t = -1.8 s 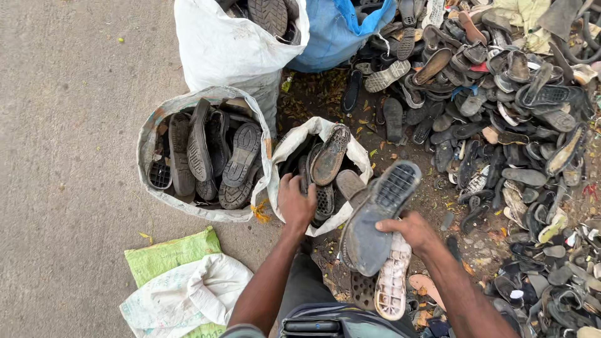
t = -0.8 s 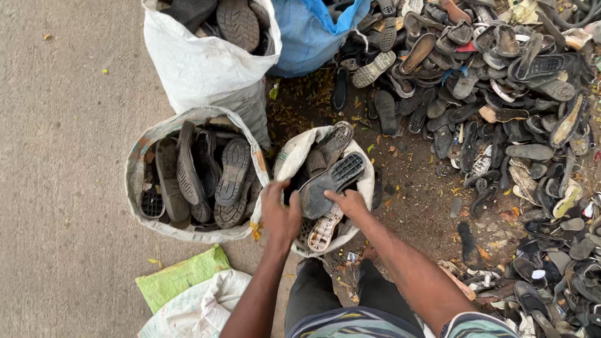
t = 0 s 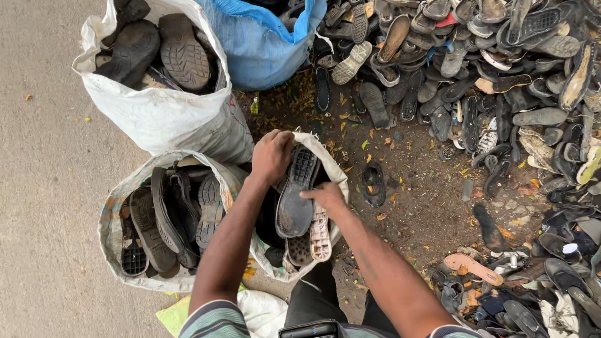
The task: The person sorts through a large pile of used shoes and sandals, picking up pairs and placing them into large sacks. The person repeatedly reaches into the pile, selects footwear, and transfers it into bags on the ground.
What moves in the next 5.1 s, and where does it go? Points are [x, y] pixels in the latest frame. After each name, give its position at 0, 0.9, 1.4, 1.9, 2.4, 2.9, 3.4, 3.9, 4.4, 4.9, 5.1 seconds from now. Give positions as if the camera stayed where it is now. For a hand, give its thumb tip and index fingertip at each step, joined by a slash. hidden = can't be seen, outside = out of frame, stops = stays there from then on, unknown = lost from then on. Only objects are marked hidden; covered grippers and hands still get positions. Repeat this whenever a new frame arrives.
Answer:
small white woven sack: [299, 208] [302, 191] [374, 184] [352, 195] [327, 208] [284, 262] [270, 230] [268, 230] [208, 176] stops
bunch of grey, white and brown soles: [302, 205] [313, 180] hidden hidden hidden [302, 259] [302, 259] [302, 259] hidden hidden hidden
left hand: [290, 137]/[290, 134] [335, 187]/[313, 167] [360, 174]/[350, 161] [358, 203]/[351, 192] [346, 199]/[343, 191] [240, 195]/[231, 187] [238, 301]/[239, 305] [241, 299]/[237, 298] [303, 235]/[295, 234] [431, 174]/[426, 172] [462, 171]/[459, 171]
right hand: [304, 198]/[312, 194] [343, 202]/[344, 200] [368, 215]/[371, 211] unknown

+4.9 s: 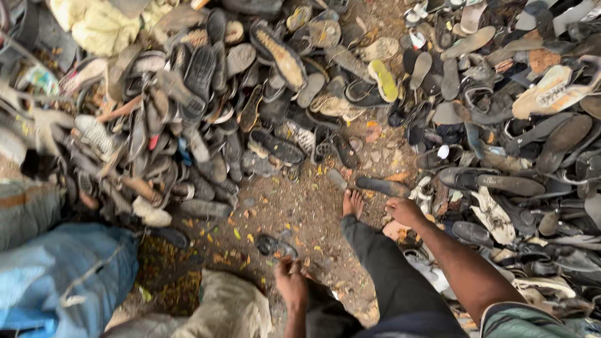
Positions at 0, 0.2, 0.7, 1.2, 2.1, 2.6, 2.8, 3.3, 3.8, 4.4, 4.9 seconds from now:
black rubber boot: [277, 115] [277, 115] [277, 115] [313, 123] [412, 141] hidden hidden hidden hidden hidden hidden
bunch of long grey and dark soles: [349, 62] [349, 62] [349, 62] [349, 62] [349, 62] [349, 62] [349, 62] [338, 54] [327, 82] [387, 57] [382, 81]
bunch of black and tan soles: hidden hidden hidden hidden hidden hidden hidden hidden hidden [343, 73] [339, 92]
left hand: [295, 262]/[293, 261] [324, 208]/[324, 207] [327, 148]/[327, 149] [306, 157]/[303, 157] [317, 161]/[316, 162] [319, 162]/[318, 162] [321, 160]/[320, 161] [313, 147]/[314, 148] [318, 88]/[319, 92] [343, 71]/[332, 71] [344, 69]/[337, 67]
right hand: [380, 205]/[383, 200] [365, 170]/[367, 163] [297, 101]/[302, 98] [316, 131]/[324, 127] [410, 109]/[411, 102] [310, 23]/[305, 6] [355, 85]/[356, 68] [348, 71]/[352, 67] [332, 97]/[338, 81] [364, 65]/[364, 63] [377, 84]/[381, 77]

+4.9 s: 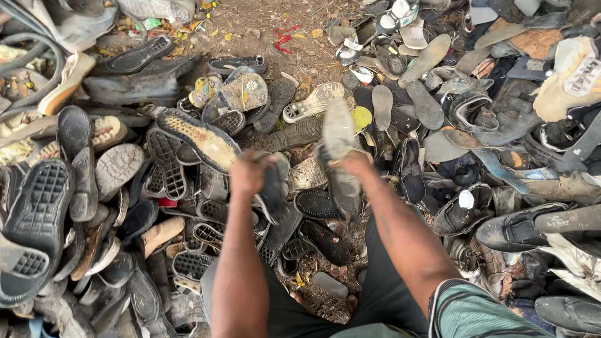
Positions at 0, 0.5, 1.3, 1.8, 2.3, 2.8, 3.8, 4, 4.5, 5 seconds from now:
bunch of long grey and dark soles: [340, 155] [351, 152] [341, 135] [342, 166] [326, 167] [317, 178] [294, 174] [305, 137] [305, 172] [351, 149]
bunch of black and tan soles: [272, 188] [319, 168] [278, 214] [283, 235] [225, 197] [245, 182] [222, 210] [229, 232] [259, 214] [271, 218]
yellow and white sole: [359, 118] [359, 118] [328, 169] [312, 170] [304, 177] [300, 186] [260, 182] [286, 175] [313, 191] [329, 187]
left hand: [270, 156]/[264, 155] [327, 177]/[312, 149] [292, 221]/[286, 203] [314, 218]/[308, 212] [226, 191]/[218, 178] [231, 179]/[225, 164] [211, 207]/[201, 187] [225, 227]/[223, 212] [272, 220]/[273, 215] [269, 203]/[265, 197]
right hand: [333, 161]/[338, 149] [337, 166]/[342, 148] [347, 155]/[350, 137] [336, 167]/[347, 156] [320, 184]/[342, 171] [317, 192]/[335, 180] [291, 189]/[301, 185] [311, 153]/[320, 138] [325, 182]/[329, 148] [355, 165]/[359, 147]

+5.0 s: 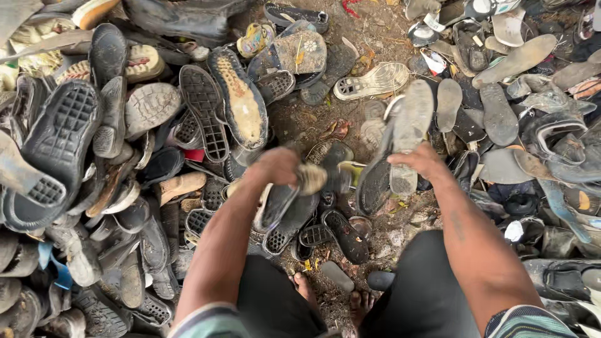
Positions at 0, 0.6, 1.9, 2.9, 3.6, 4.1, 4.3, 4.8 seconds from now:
bunch of long grey and dark soles: [399, 146] [409, 216] hidden hidden hidden hidden hidden hidden
bunch of black and tan soles: [289, 195] [171, 286] hidden hidden outside outside outside outside
yellow and white sole: [353, 175] [322, 212] outside hidden outside stops
left hand: [291, 180]/[286, 171] [176, 322]/[158, 303] unknown
right hand: [388, 160]/[396, 141] [392, 232]/[395, 199] outside outside unknown

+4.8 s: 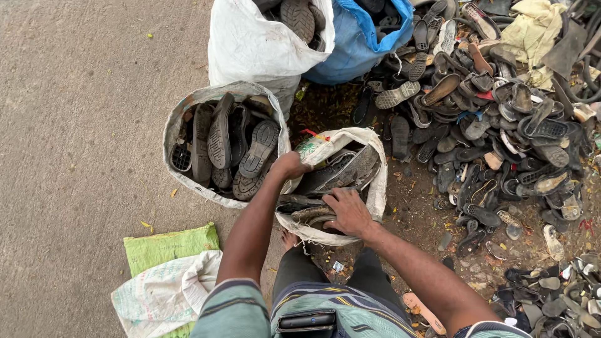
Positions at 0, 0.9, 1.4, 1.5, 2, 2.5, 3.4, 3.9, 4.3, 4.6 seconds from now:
small white woven sack: [331, 186] [345, 179] [342, 176] [339, 180] [334, 157] [321, 161] [418, 158] stops
thick dark treaded sole: hidden [317, 199] [325, 184] [325, 184] [325, 184] [325, 184] hidden hidden hidden hidden
left hand: [306, 166]/[295, 158] [303, 139]/[297, 138] [296, 149]/[296, 145] [293, 154]/[295, 149] [297, 183]/[266, 175] [289, 209]/[290, 210] [448, 198]/[446, 193] [479, 209]/[478, 208] [516, 201]/[514, 199] [525, 196]/[521, 195]
right hand: [326, 227]/[327, 197] [321, 192]/[324, 188] [327, 154]/[319, 141] [320, 160]/[309, 145] [372, 165]/[392, 155] [387, 199]/[392, 187] [461, 231]/[461, 232] [469, 224]/[479, 221] [478, 221]/[477, 220] [557, 207]/[551, 207]

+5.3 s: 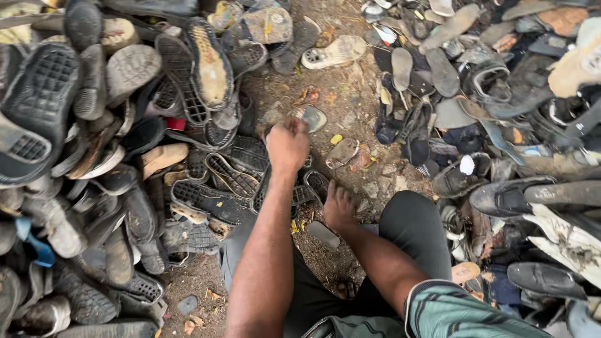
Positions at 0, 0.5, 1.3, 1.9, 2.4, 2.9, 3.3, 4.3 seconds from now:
small black sole: [321, 188] [329, 152] [295, 163] [295, 163] [295, 163] [295, 163] hidden hidden
dark grey rounded sole: hidden hidden [261, 183] [255, 241] [203, 283] [237, 220] [221, 214] [157, 176]
tan ribbed sole: [272, 108] [272, 108] [272, 108] [284, 109] [320, 84] [299, 127] [182, 243] [144, 308]
cream patterned sole: [333, 53] [333, 53] [333, 53] [333, 53] [333, 53] [326, 106] [190, 186] [118, 219]
grey sole with grid heel: [271, 194] [271, 194] [271, 194] [271, 194] [271, 194] [271, 194] [279, 182] [293, 162]
left hand: [304, 125]/[300, 128] [320, 135]/[317, 139] [255, 208]/[236, 196] [251, 263]/[231, 239] [208, 299]/[186, 290] [242, 248]/[221, 235] [228, 242]/[214, 208] [181, 195]/[159, 204]
right hand: [327, 205]/[336, 196] [334, 170]/[345, 148] [313, 128]/[318, 104] [311, 114]/[301, 97] [345, 85]/[331, 60] [307, 116]/[295, 78] [220, 192]/[218, 163] [281, 171]/[304, 151]

